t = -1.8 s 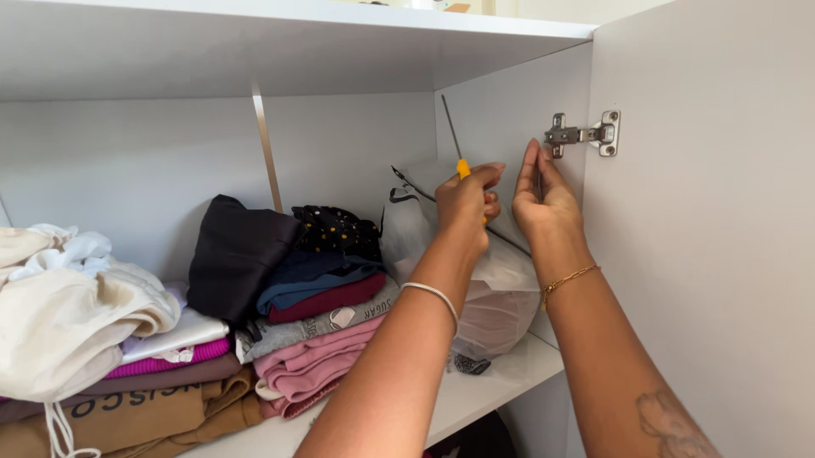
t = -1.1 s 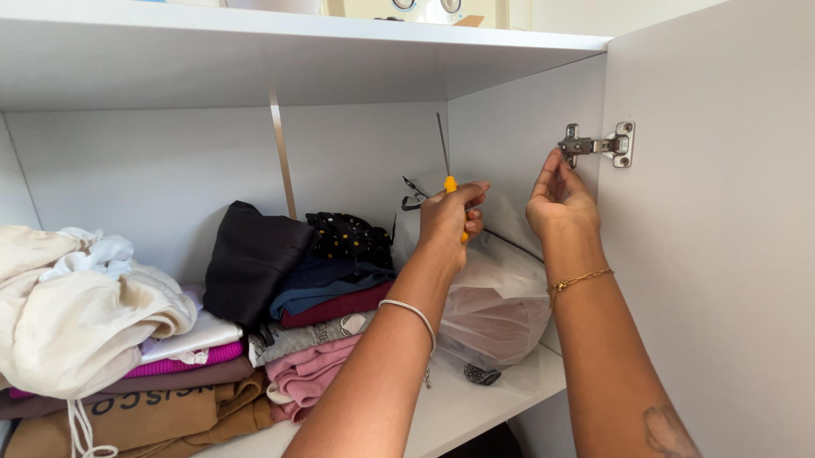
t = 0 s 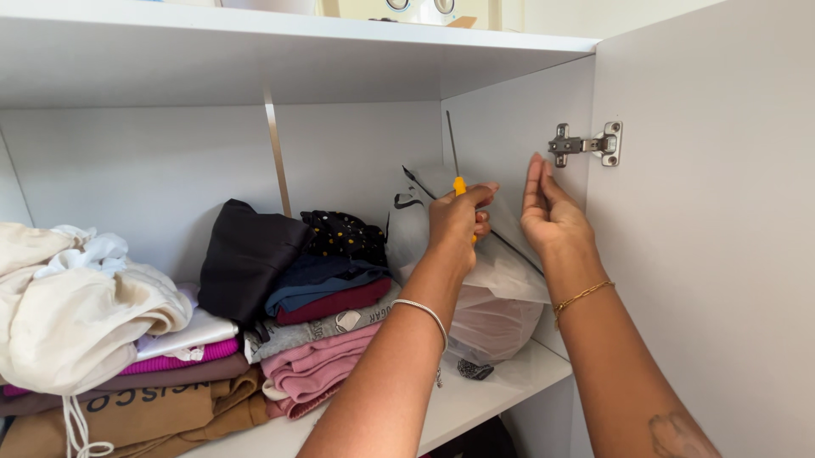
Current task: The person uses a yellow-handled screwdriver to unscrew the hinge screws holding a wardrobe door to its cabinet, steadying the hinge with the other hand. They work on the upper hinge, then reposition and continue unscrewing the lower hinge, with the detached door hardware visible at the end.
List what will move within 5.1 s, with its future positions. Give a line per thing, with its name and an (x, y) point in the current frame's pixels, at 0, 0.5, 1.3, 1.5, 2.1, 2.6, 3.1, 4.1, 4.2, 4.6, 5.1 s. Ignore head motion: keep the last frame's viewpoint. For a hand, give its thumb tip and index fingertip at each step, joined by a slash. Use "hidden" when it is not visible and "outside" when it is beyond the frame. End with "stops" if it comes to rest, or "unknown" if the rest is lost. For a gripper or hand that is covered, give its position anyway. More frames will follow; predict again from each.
yellow-handled screwdriver: (458, 182) (452, 190) (440, 193) (440, 194) (436, 178) (431, 181) (425, 183) (448, 192) (448, 202) (469, 186) (464, 190)
left hand: (490, 190)/(491, 189) (483, 196)/(483, 200) (466, 200)/(473, 202) (465, 201)/(473, 203) (461, 186)/(469, 188) (454, 188)/(462, 190) (449, 190)/(455, 194) (457, 201)/(442, 201) (454, 218)/(440, 212) (472, 192)/(460, 207) (460, 205)/(445, 209)
right hand: (552, 168)/(548, 163) (561, 165)/(562, 156) (563, 159)/(562, 160) (563, 157)/(566, 152) (559, 155)/(562, 144) (560, 161)/(558, 143) (560, 165)/(559, 153) (517, 141)/(504, 148) (512, 149)/(504, 153) (526, 160)/(515, 162) (518, 170)/(510, 173)

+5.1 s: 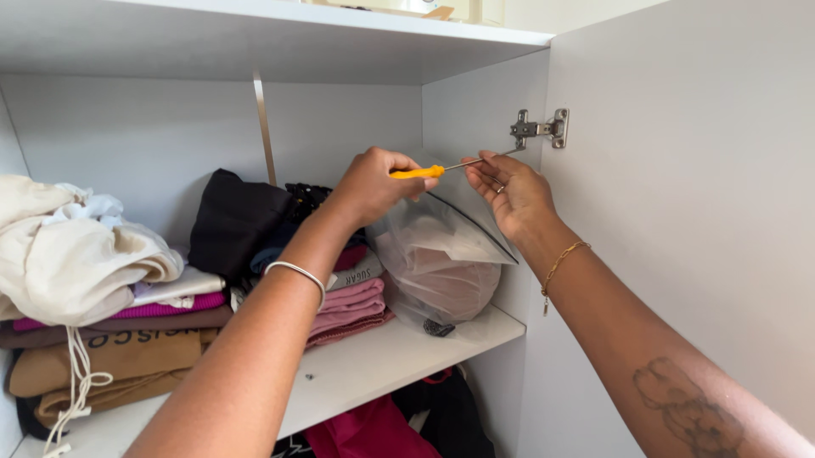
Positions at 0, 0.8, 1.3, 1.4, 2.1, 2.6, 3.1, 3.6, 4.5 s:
yellow-handled screwdriver: (439, 170) (441, 167) (444, 156) (445, 152) (442, 144) stops
left hand: (434, 184)/(422, 188) (439, 173)/(426, 186) (441, 169)/(437, 156) (441, 167)/(436, 146) (405, 134)/(404, 142) (449, 159)/(432, 111) (414, 117)/(403, 142) (412, 115)/(412, 162) (421, 157)/(423, 134)
right hand: (492, 154)/(485, 156) (490, 145)/(480, 151) (496, 141)/(482, 144) (496, 138)/(482, 139) (490, 130)/(479, 132) (493, 127)/(480, 123) (487, 131)/(479, 130) (494, 140)/(483, 132) (503, 137)/(489, 127)

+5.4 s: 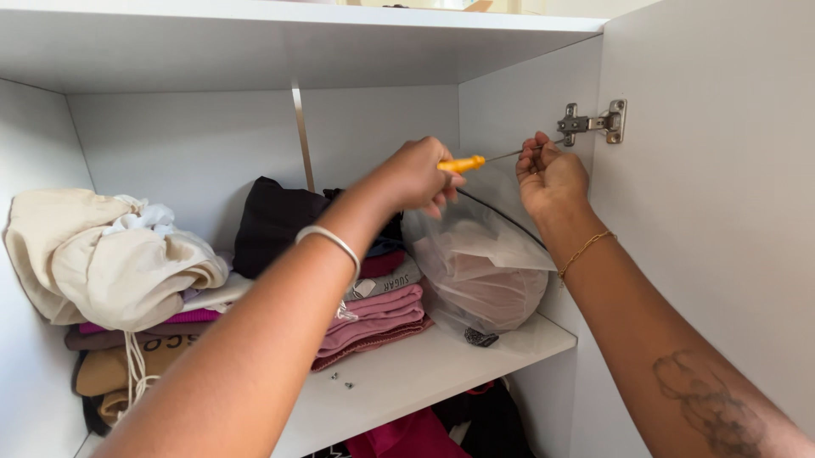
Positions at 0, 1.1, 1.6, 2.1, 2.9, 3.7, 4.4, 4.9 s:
yellow-handled screwdriver: (479, 162) (486, 150) (456, 169) (302, 287) (317, 318) (315, 329) (439, 196) (527, 147)
small metal screw: (349, 384) (349, 384) (349, 384) (349, 384) (349, 384) hidden hidden (615, 106)
left hand: (455, 178)/(453, 184) (472, 161)/(459, 163) (450, 187)/(433, 188) (302, 309)/(303, 323) (318, 336)/(314, 340) (314, 352)/(310, 349) (446, 208)/(430, 246) (533, 155)/(522, 185)
right hand: (550, 137)/(536, 129) (534, 131)/(513, 128) (506, 169)/(500, 159) (372, 334)/(367, 325) (374, 330)/(376, 330) (406, 323)/(398, 316) (614, 97)/(601, 95) (633, 103)/(629, 104)

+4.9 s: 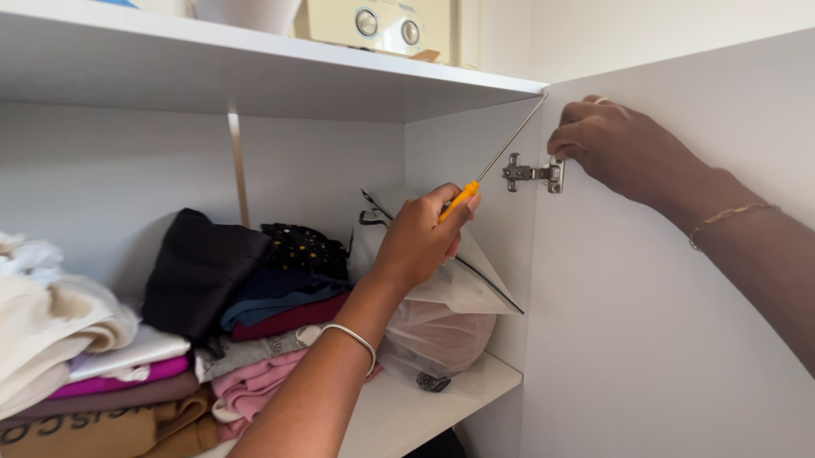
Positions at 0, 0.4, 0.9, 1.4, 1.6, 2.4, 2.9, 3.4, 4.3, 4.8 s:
yellow-handled screwdriver: (472, 188) (476, 187) (463, 188) (455, 186) (456, 187) (463, 190) (454, 199) (428, 183) (434, 178) (441, 179)
small metal screw: (556, 159) (557, 163) (557, 164) (558, 163) (559, 164) (559, 166) hidden hidden (539, 160) (540, 161)
left hand: (479, 197)/(467, 224) (480, 199)/(470, 222) (469, 197)/(462, 220) (461, 197)/(452, 220) (461, 198)/(453, 221) (468, 201)/(457, 224) (455, 211)/(438, 219) (431, 202)/(418, 182) (425, 200)/(429, 172) (433, 202)/(434, 174)
right hand: (560, 153)/(556, 153) (567, 154)/(564, 157) (568, 159)/(568, 161) (568, 158)/(555, 160) (569, 156)/(565, 159) (556, 163)/(560, 159) (532, 170)/(521, 181) (508, 148)/(490, 156) (511, 153)/(492, 160) (516, 153)/(498, 160)

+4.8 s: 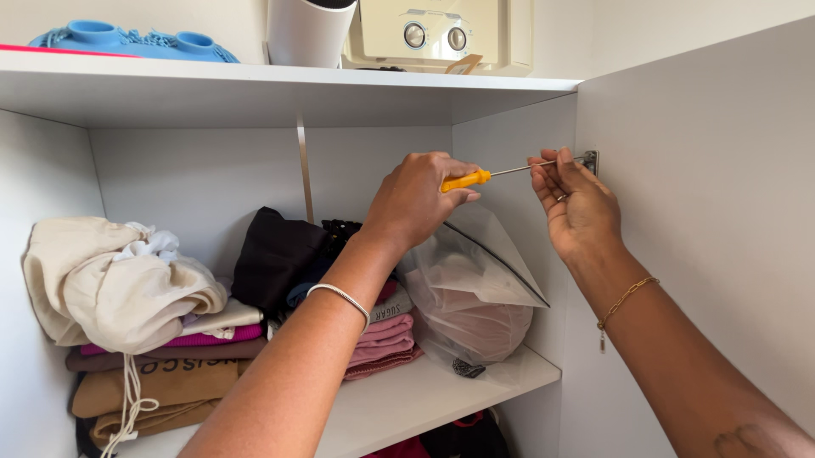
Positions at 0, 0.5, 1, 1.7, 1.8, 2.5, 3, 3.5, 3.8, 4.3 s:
yellow-handled screwdriver: (484, 177) (492, 171) (497, 182) (501, 163) (494, 173) (482, 167) (476, 175) (499, 150) (489, 159) (483, 155)
small metal screw: (591, 156) (587, 158) (584, 161) (585, 160) (583, 159) (572, 158) stops
left hand: (475, 199)/(478, 172) (478, 191)/(486, 162) (474, 165)/(472, 192) (493, 173)/(470, 135) (463, 130)/(456, 181) (454, 147)/(448, 186) (445, 152)/(436, 201) (485, 159)/(482, 136) (468, 139)/(472, 171) (453, 133)/(436, 153)
right hand: (565, 150)/(547, 157) (568, 151)/(550, 154) (568, 160)/(550, 160) (558, 146)/(543, 150) (553, 150)/(541, 153) (539, 150)/(525, 145) (537, 150)/(522, 149) (536, 139)/(526, 147) (534, 146)/(524, 150) (526, 145)/(516, 150)

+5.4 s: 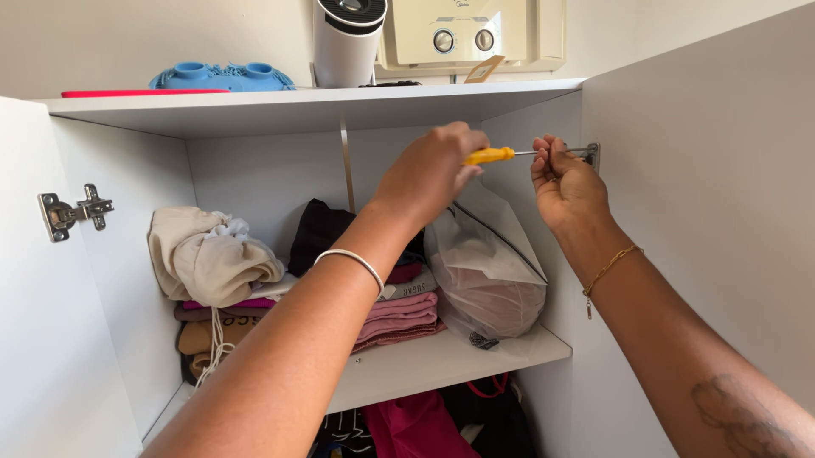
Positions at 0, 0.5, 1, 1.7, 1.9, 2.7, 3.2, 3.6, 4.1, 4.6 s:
left hand: (482, 167)/(487, 148) (488, 153)/(496, 136) (513, 165)/(511, 183) (504, 175)/(493, 193) (511, 174)/(499, 190) (482, 177)/(486, 171) (486, 178)/(493, 165) (500, 163)/(492, 161) (505, 162)/(499, 175) (501, 161)/(489, 161)
right hand: (558, 141)/(548, 139) (572, 133)/(554, 131) (575, 142)/(555, 139) (566, 141)/(555, 139) (572, 139)/(553, 140) (572, 143)/(548, 145) (578, 142)/(554, 145) (580, 139)/(558, 140) stops

